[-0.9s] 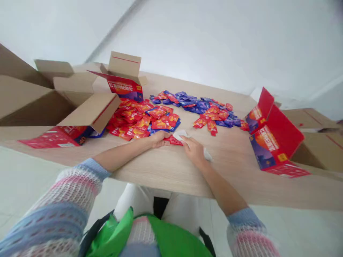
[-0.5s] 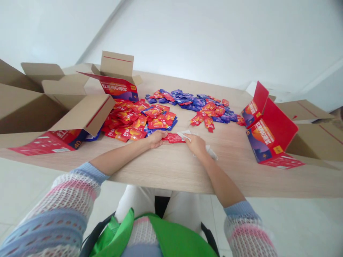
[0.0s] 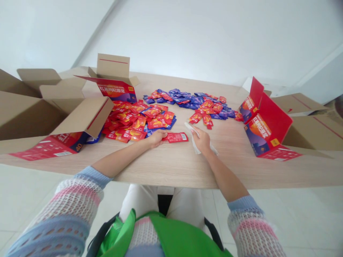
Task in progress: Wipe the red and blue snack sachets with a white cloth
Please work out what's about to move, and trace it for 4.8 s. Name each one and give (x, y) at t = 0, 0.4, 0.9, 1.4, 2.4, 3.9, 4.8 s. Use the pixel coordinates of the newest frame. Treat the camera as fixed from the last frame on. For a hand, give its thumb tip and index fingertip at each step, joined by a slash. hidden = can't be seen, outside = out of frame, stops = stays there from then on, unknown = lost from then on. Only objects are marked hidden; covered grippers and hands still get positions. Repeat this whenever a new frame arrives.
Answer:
white cloth: (193, 136) (183, 136) (192, 132) (177, 138) (192, 136) (197, 128) (189, 134)
red snack sachet: (176, 137) (174, 140) (178, 140) (172, 143) (177, 140) (182, 143) (182, 144)
left hand: (169, 135)/(174, 134) (172, 136)/(175, 132) (171, 135)/(174, 130) (170, 135)/(172, 129) (169, 135)/(174, 133) (175, 143)/(178, 140) (185, 158)/(175, 152)
right hand: (192, 131)/(191, 126) (180, 140)/(179, 135) (191, 132)/(191, 130) (176, 146)/(172, 138) (189, 138)/(189, 135) (197, 127)/(197, 125) (185, 136)/(187, 134)

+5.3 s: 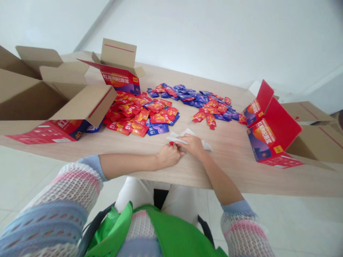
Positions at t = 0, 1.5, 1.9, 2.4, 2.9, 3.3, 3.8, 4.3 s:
white cloth: (183, 136) (185, 136) (186, 134) (199, 131) (184, 134) (195, 130) (199, 127) (181, 135)
red snack sachet: (175, 144) (175, 145) (178, 143) (184, 138) (180, 139) (185, 137) (185, 134) (176, 138)
left hand: (184, 154)/(177, 152) (184, 153)/(177, 153) (184, 151)/(178, 149) (181, 151)/(178, 150) (181, 150)/(179, 147) stops
right hand: (178, 141)/(177, 137) (178, 144)/(178, 141) (181, 139)/(181, 137) (195, 129)/(197, 128) (180, 139)/(179, 135) (191, 132)/(193, 130) (198, 127)/(199, 127) (178, 139)/(177, 137)

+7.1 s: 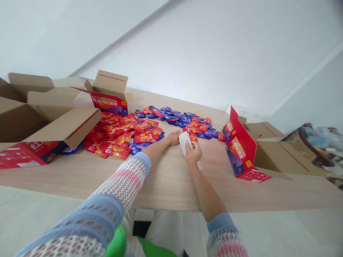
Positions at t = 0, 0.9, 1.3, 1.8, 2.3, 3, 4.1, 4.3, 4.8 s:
white cloth: (185, 142) (169, 151) (170, 149) (181, 145) (167, 152) (182, 146) (181, 147) (181, 148) (176, 152)
red snack sachet: hidden hidden (163, 159) (165, 155) (163, 159) (168, 156) (168, 154) (170, 161) (171, 162)
right hand: (187, 141)/(189, 143) (168, 153)/(171, 151) (166, 152)/(169, 150) (177, 146)/(181, 147) (166, 152)/(168, 151) (180, 147)/(181, 144) (180, 149)/(180, 146) (180, 151)/(181, 148) (174, 154)/(172, 151)

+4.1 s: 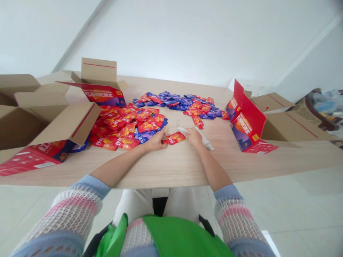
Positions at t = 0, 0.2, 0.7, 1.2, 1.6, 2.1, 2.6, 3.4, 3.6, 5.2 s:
white cloth: (185, 131) (185, 131) (182, 136) (184, 147) (181, 138) (188, 134) (184, 136) (180, 137) (176, 138) (181, 133)
red snack sachet: (174, 138) (178, 145) (179, 146) (175, 147) (172, 147) (170, 147) (171, 149) (170, 147) (172, 147) (169, 147)
left hand: (167, 145)/(167, 125) (166, 144)/(167, 125) (174, 147)/(169, 133) (177, 156)/(174, 136) (171, 155)/(174, 135) (171, 156)/(171, 135) (169, 157)/(172, 135) (170, 154)/(173, 137) (170, 153)/(173, 134) (167, 156)/(171, 137)
right hand: (184, 133)/(184, 130) (185, 134)/(185, 131) (180, 138)/(177, 135) (188, 155)/(183, 154) (179, 136)/(177, 135) (179, 136)/(177, 134) (176, 135)/(172, 132) (175, 144)/(172, 141) (173, 146)/(170, 143) (173, 141)/(170, 139)

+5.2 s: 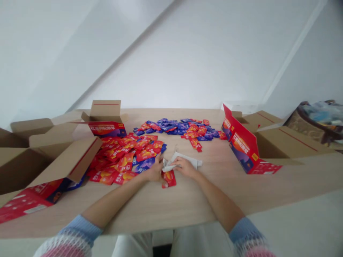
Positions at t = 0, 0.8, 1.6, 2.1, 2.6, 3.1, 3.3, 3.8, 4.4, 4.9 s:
white cloth: (180, 160) (183, 159) (179, 161) (174, 164) (182, 161) (172, 167) (176, 161) (176, 163) (184, 161) (175, 166)
right hand: (172, 170)/(168, 168) (175, 166)/(172, 162) (174, 169)/(171, 166) (172, 167)/(169, 163) (174, 166)/(171, 163) (167, 179)/(164, 177) (170, 170)/(167, 167) (175, 165)/(174, 162) (178, 163)/(177, 159) (173, 172)/(170, 169)

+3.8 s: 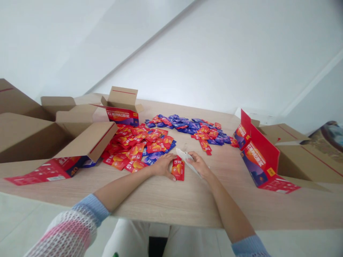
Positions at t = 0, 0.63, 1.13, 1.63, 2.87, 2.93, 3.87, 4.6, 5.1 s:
white cloth: (187, 159) (193, 159) (184, 162) (192, 160) (183, 159) (183, 161) (182, 159) (190, 155) (194, 157)
right hand: (186, 161)/(184, 158) (186, 160)/(186, 156) (182, 167)/(180, 164) (190, 161)/(188, 156) (183, 167)/(179, 164) (180, 170)/(176, 168) (182, 166)/(178, 162) (187, 160)/(185, 156) (190, 161)/(186, 157)

